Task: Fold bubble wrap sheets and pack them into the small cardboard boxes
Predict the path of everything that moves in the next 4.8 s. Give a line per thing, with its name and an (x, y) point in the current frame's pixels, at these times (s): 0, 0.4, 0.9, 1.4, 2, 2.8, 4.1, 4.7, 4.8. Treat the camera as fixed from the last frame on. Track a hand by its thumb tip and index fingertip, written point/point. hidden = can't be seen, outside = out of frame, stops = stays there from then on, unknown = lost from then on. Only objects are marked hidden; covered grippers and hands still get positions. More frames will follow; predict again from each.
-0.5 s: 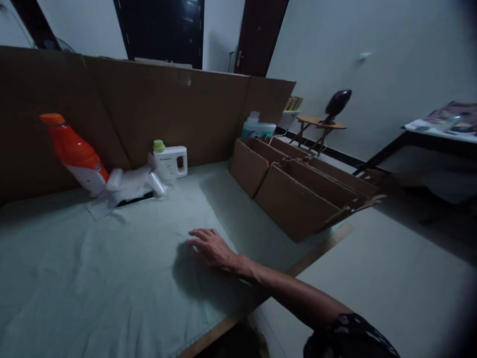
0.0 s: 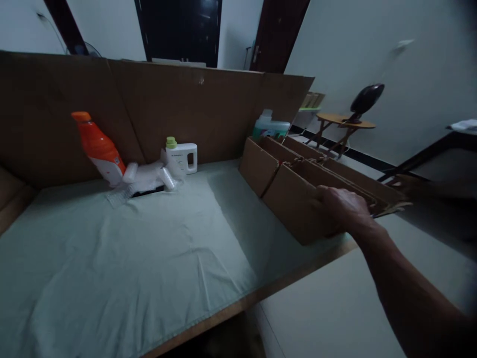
small cardboard box with red packets: (307, 204) (273, 235) (199, 228) (197, 234) (176, 198) (174, 200) (166, 186) stops
bubble wrap sheet: (139, 176) (139, 176) (139, 176) (139, 176) (139, 176) (54, 201) (147, 270) (170, 261) (166, 265)
right hand: (308, 196)/(315, 198) (290, 243)/(282, 250) (258, 242)/(262, 223) (226, 247)/(231, 247) (198, 219)/(201, 216) (200, 219)/(199, 212) (157, 272)/(156, 250) (185, 251)/(185, 248) (187, 251)/(188, 247)

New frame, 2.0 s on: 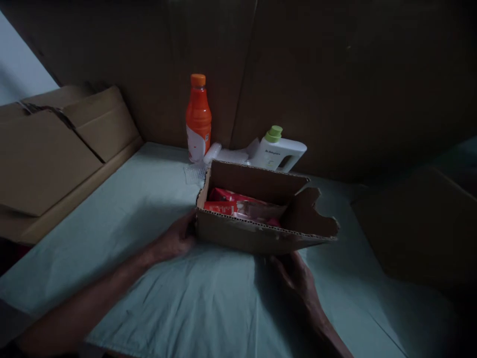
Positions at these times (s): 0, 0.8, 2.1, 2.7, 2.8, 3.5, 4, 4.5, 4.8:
small cardboard box with red packets: (253, 213) (247, 212) (246, 192) (246, 192) (246, 192) (248, 195) (243, 183) stops
bubble wrap sheet: (222, 155) (148, 171) (205, 326) (221, 290) (215, 290) (219, 288) (219, 288) (205, 313) (205, 318)
left hand: (199, 230)/(206, 215) (117, 163)/(142, 166) (165, 290)/(173, 291) (215, 314)/(226, 293) (191, 291)/(200, 278) (204, 218)/(202, 194) (198, 226)/(195, 202) (158, 344)/(167, 299) outside
right hand: (271, 255)/(274, 250) (273, 256)/(272, 243) (219, 345)/(217, 283) (240, 286)/(241, 281) (242, 287)/(245, 283) (271, 235)/(276, 219) (276, 243)/(278, 227) (252, 245)/(250, 233) (244, 336)/(229, 293)

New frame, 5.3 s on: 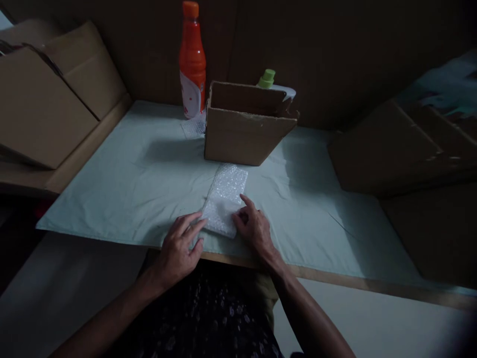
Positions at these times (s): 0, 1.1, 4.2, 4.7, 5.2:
left hand: (199, 236)/(208, 218) (206, 220)/(214, 211) unknown
right hand: (235, 214)/(236, 196) (226, 231)/(221, 224) (229, 218)/(225, 209) stops

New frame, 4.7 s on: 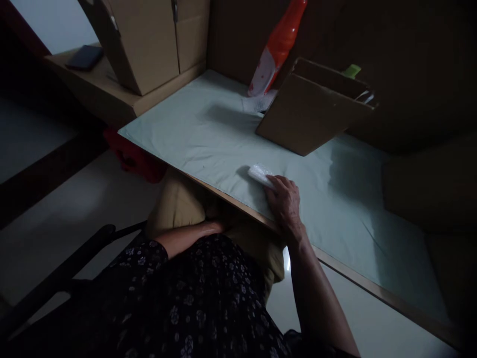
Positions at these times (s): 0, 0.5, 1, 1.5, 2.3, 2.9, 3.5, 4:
small cardboard box with red packets: (315, 107) (315, 107) (315, 107) (315, 107) (292, 142) (292, 129) (292, 118) (283, 152)
bubble wrap sheet: (262, 177) (264, 179) (261, 213) (311, 211) hidden hidden hidden (243, 147)
right hand: (267, 186)/(264, 177) (270, 187)/(266, 179) (269, 220)/(264, 207) (325, 210)/(313, 213) unknown

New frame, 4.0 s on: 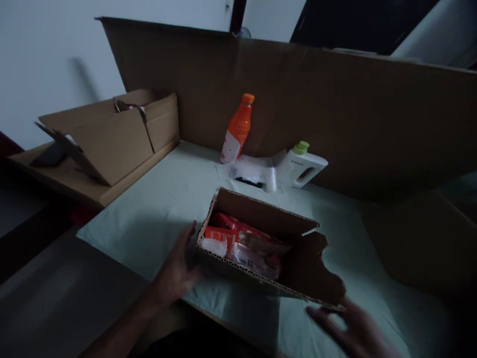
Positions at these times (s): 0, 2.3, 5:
small cardboard box with red packets: (257, 254) (178, 139) (178, 139)
small cardboard box with shiny snack bag: (410, 239) (448, 251) (283, 240)
bubble wrap sheet: (267, 177) hidden (157, 226)
left hand: (205, 261)/(197, 225) (220, 261)/(221, 244) (138, 204)/(135, 212)
right hand: (300, 303)/(305, 303) outside (310, 268)/(304, 256)

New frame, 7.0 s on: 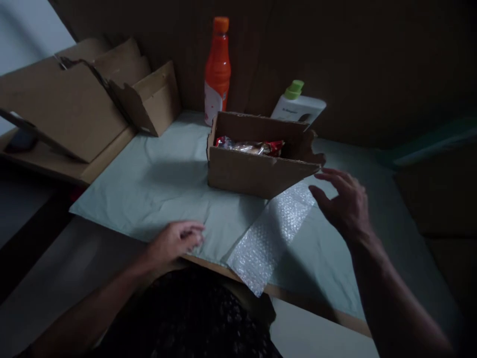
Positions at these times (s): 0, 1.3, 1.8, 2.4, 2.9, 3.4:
small cardboard box with shiny snack bag: (259, 156) (259, 156) (259, 156) (259, 156) (247, 152) (244, 152)
left hand: (199, 236)/(203, 231) (169, 254)/(167, 245) (167, 254)/(169, 244) (182, 220)/(188, 205) (219, 173)/(213, 154) (220, 260)/(246, 262)

